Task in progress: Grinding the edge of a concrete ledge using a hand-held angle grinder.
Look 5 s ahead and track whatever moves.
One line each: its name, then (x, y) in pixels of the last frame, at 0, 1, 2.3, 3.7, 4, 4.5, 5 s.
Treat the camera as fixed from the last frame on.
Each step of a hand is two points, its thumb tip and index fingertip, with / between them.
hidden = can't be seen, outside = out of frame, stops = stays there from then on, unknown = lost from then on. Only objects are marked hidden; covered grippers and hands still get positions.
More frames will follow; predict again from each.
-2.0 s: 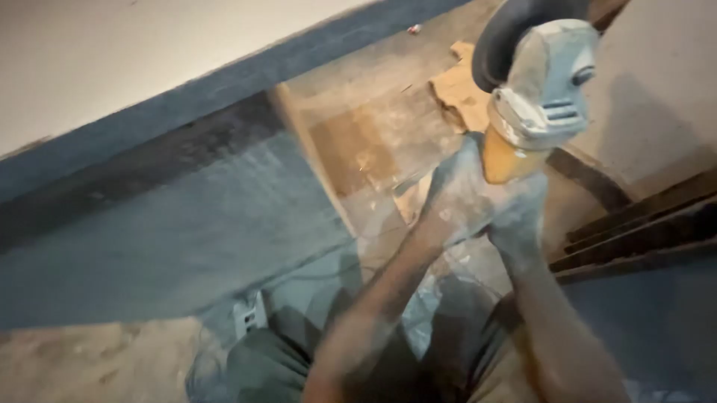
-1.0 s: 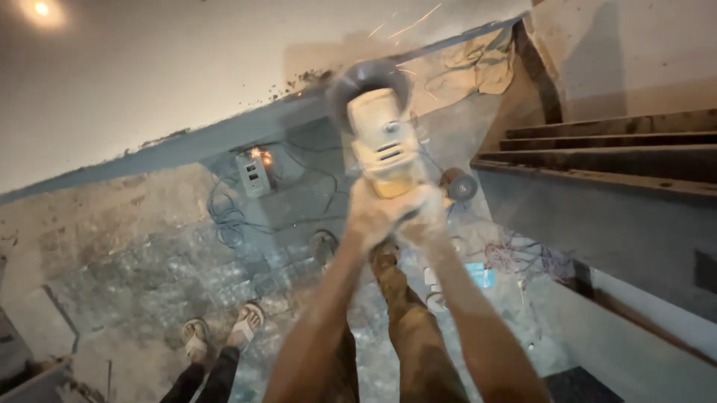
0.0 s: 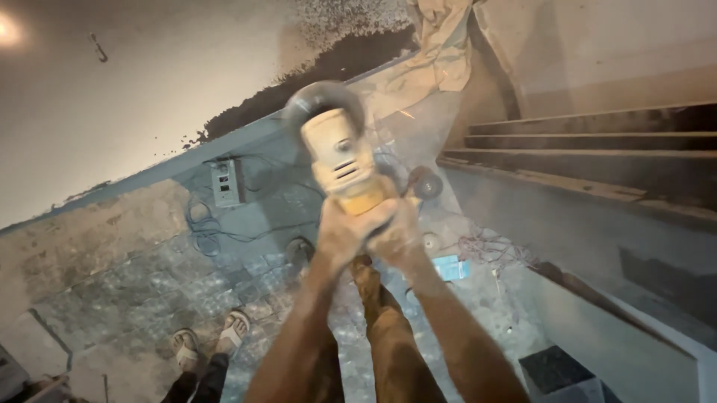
yellow and white angle grinder: (343, 166) (304, 182) (347, 163) (380, 141) (445, 116) (468, 114) (267, 212)
left hand: (393, 205)/(387, 187) (344, 224)/(343, 207) (389, 213)/(388, 201) (422, 190)/(416, 177) (464, 175)/(453, 161) (489, 177)/(462, 159) (322, 247)/(316, 231)
right hand: (371, 203)/(385, 189) (260, 214)/(268, 180) (361, 233)/(364, 217) (421, 185)/(433, 176) (432, 181)/(436, 171) (443, 183)/(442, 177) (284, 253)/(285, 220)

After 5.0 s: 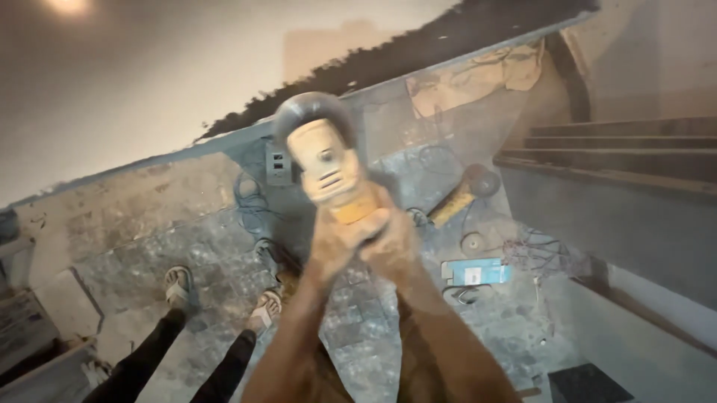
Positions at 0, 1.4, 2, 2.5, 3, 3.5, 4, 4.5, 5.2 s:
yellow and white angle grinder: (328, 175) (384, 154) (398, 148) (314, 175) (357, 165) (507, 112) (446, 128) (477, 114) (502, 114)
left hand: (385, 213)/(378, 197) (402, 206)/(410, 183) (428, 201)/(422, 190) (372, 212)/(368, 199) (410, 204)/(405, 189) (518, 175)/(498, 154) (485, 179)/(475, 164) (516, 166)/(507, 155) (517, 175)/(511, 161)
right hand: (338, 219)/(341, 186) (368, 187)/(380, 173) (384, 185)/(402, 174) (352, 221)/(357, 193) (403, 202)/(411, 190) (481, 179)/(480, 174) (436, 209)/(442, 198) (501, 173)/(498, 164) (484, 190)/(483, 183)

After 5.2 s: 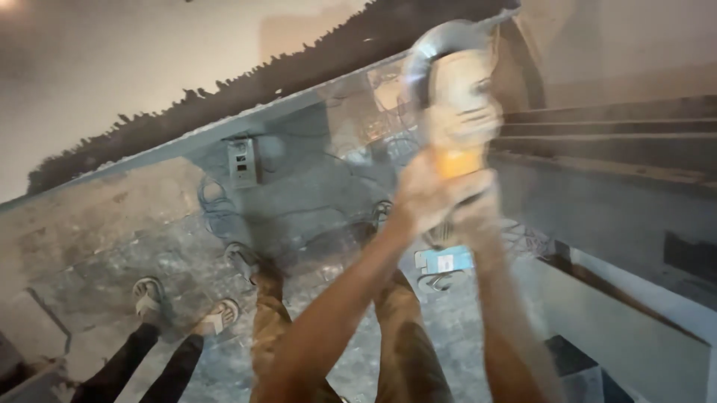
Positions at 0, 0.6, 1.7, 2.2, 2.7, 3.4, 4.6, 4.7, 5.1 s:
yellow and white angle grinder: (463, 114) (400, 147) (420, 143) (442, 129) (427, 127) (488, 101) (298, 188) (201, 222) (328, 184)
left hand: (479, 178)/(473, 162) (424, 205)/(418, 193) (445, 196)/(439, 181) (462, 187)/(451, 173) (453, 187)/(455, 171) (516, 164)/(500, 143) (330, 240)/(326, 216) (258, 262)/(257, 242) (332, 237)/(321, 212)
right hand: (453, 190)/(451, 182) (415, 204)/(429, 198) (420, 209)/(419, 196) (422, 198)/(427, 175) (419, 203)/(418, 192) (463, 178)/(468, 165) (284, 218)/(301, 199) (247, 247)/(250, 217) (326, 245)/(331, 242)

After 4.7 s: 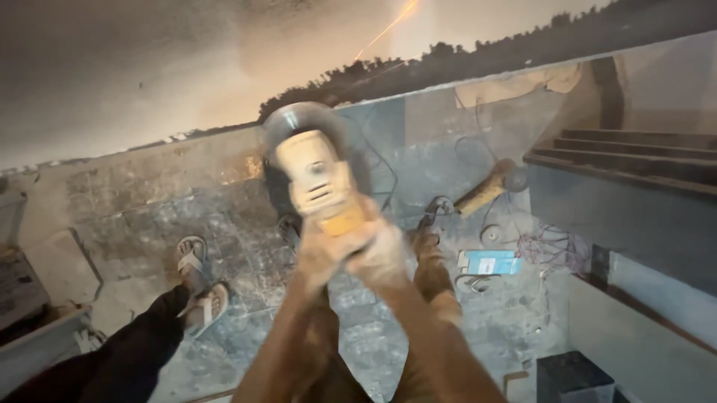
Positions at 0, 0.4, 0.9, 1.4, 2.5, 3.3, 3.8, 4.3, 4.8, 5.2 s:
yellow and white angle grinder: (319, 188) (430, 169) (315, 175) (239, 189) (267, 179) (394, 158) (410, 149) (336, 157) (328, 173) (411, 156)
left hand: (374, 234)/(373, 215) (441, 221)/(432, 195) (350, 229)/(349, 220) (297, 228)/(295, 215) (313, 221)/(310, 202) (403, 212)/(401, 190) (424, 205)/(418, 190) (373, 208)/(374, 197) (381, 219)/(379, 206) (431, 210)/(428, 198)
right hand: (351, 219)/(363, 190) (407, 229)/(411, 228) (333, 192)/(358, 180) (286, 229)/(290, 206) (303, 222)/(311, 203) (401, 207)/(411, 197) (397, 211)/(403, 200) (367, 197)/(380, 191) (356, 221)/(361, 204) (409, 214)/(417, 209)

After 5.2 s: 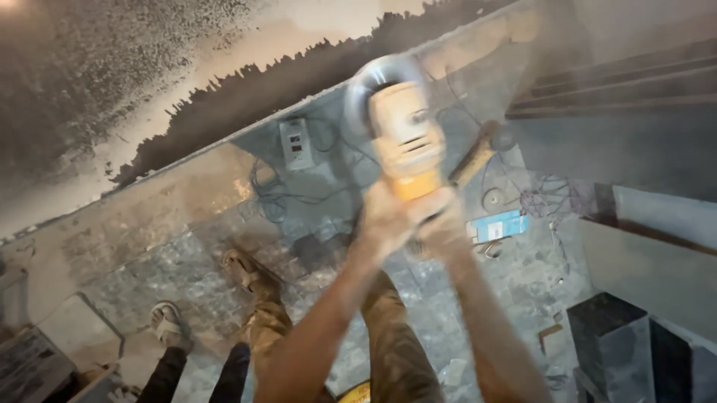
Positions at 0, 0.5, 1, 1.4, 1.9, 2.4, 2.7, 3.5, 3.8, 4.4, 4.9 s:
yellow and white angle grinder: (408, 143) (475, 102) (366, 150) (442, 114) (226, 233) (155, 273) (116, 288) (88, 306) (151, 284) (133, 291) (131, 292)
left hand: (443, 195)/(436, 182) (505, 163)/(497, 146) (428, 189)/(421, 177) (482, 171)/(472, 160) (272, 273)/(267, 256) (199, 311)/(194, 291) (151, 328)/(148, 312) (126, 339)/(124, 309) (182, 322)/(176, 293) (169, 329)/(165, 300) (175, 327)/(173, 300)
right hand: (418, 202)/(425, 194) (464, 175)/(466, 167) (404, 199)/(409, 188) (447, 181)/(455, 171) (280, 266)/(278, 244) (186, 319)/(183, 286) (160, 336)/(146, 301) (142, 343)/(141, 307) (165, 332)/(164, 306) (166, 331)/(159, 303) (148, 339)/(142, 309)

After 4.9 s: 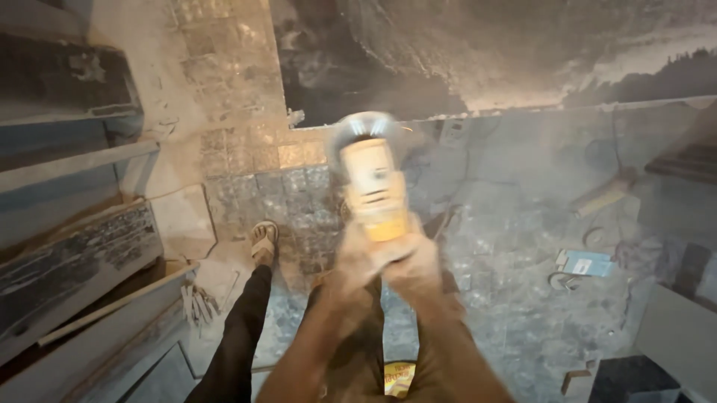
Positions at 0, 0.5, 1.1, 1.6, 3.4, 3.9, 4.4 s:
yellow and white angle grinder: (375, 193) (322, 200) (347, 194) (365, 194) (472, 167) (439, 155) (465, 157)
left hand: (412, 240)/(407, 215) (372, 243)/(367, 215) (402, 239)/(400, 217) (422, 240)/(418, 218) (483, 223)/(460, 199) unknown
right hand: (377, 242)/(384, 213) (353, 245)/(360, 214) (372, 238)/(378, 212) (386, 240)/(396, 225) (439, 220)/(450, 197) (405, 215)/(423, 187) (420, 222)/(433, 202)

